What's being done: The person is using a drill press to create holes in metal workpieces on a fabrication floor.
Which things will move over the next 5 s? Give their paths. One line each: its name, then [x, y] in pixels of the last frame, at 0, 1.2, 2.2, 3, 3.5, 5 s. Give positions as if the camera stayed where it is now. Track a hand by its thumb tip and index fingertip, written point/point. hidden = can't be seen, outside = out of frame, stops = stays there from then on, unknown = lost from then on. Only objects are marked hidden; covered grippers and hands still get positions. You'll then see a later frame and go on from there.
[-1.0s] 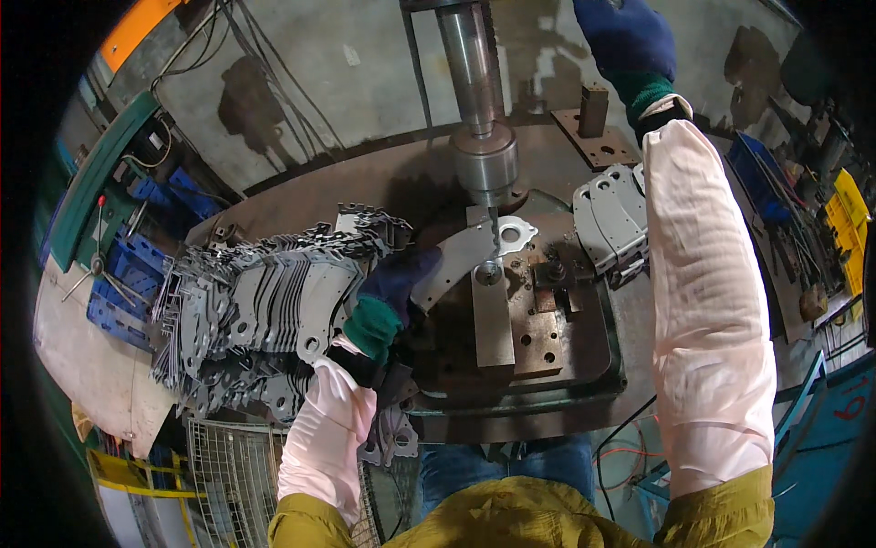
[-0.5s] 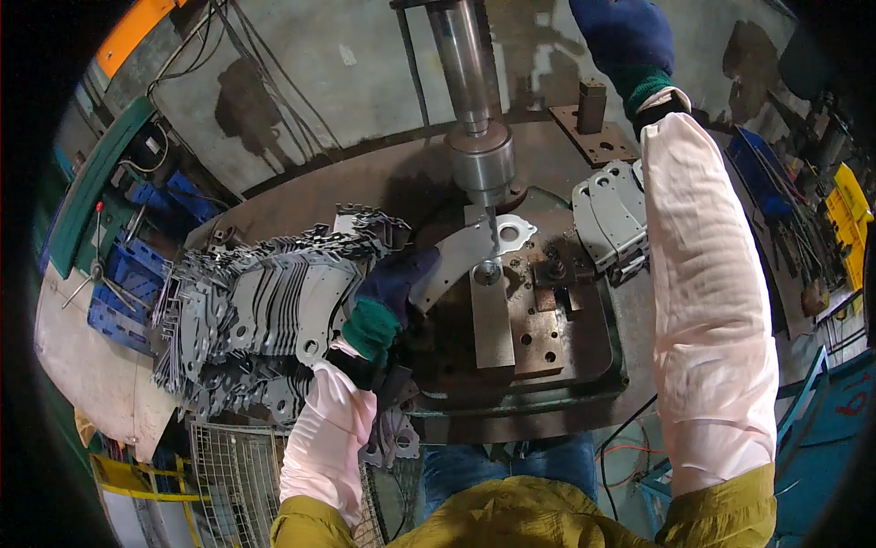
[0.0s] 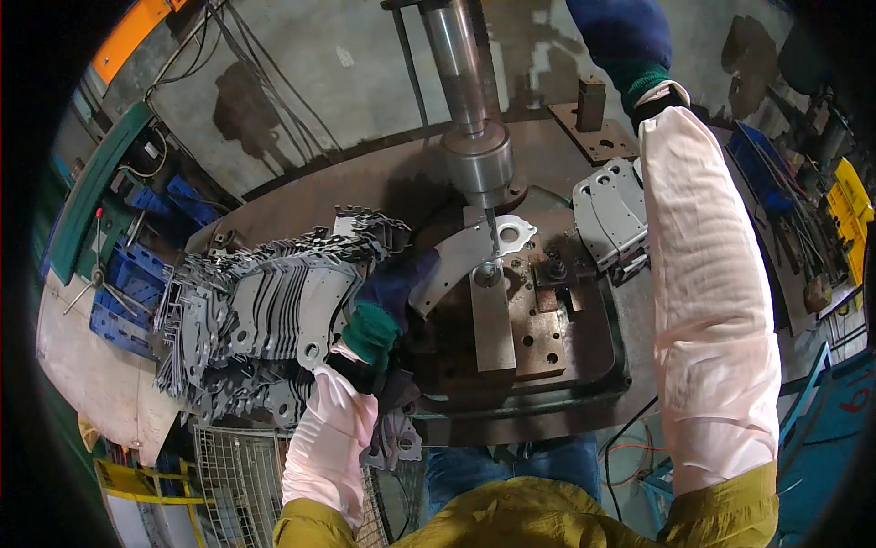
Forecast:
curved gray metal plate with holes: [464, 252] [470, 251] [471, 251] [448, 212] [442, 317] [498, 264]
left hand: [424, 297]/[437, 255] [420, 291]/[438, 254] [427, 288]/[440, 255] [439, 250]/[430, 243] [441, 331]/[468, 325] [456, 293]/[456, 268]
right hand: outside outside outside [613, 19]/[619, 53] [580, 360]/[600, 264] [674, 81]/[688, 30]

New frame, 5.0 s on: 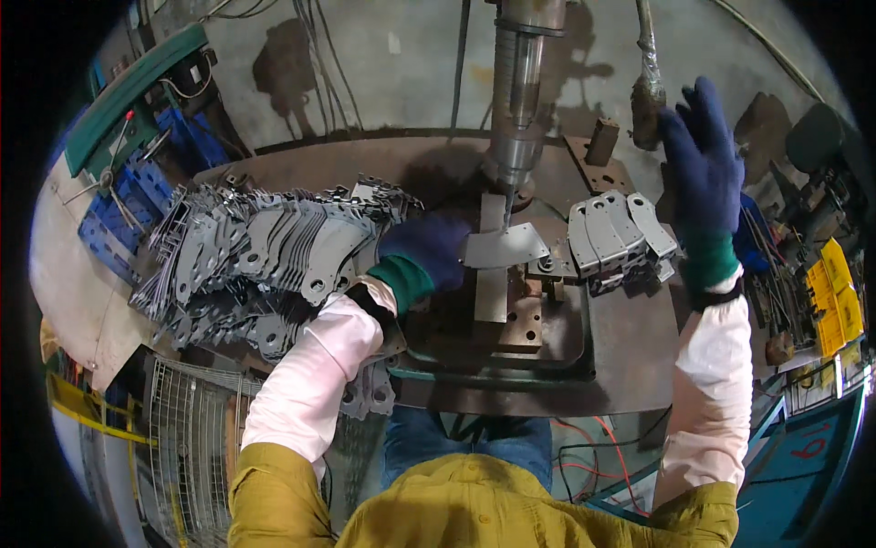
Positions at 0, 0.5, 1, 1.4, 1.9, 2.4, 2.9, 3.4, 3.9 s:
drill press feed lever with wrapped handle: [649, 85] [652, 79] [649, 78] [653, 77] [645, 66] [640, 53] stops
right hand: [664, 125]/[684, 91] [624, 67]/[619, 76] [621, 68]/[616, 74] [625, 69]/[617, 77] [619, 61]/[615, 62] [620, 46]/[618, 55] [622, 37]/[627, 54] stops

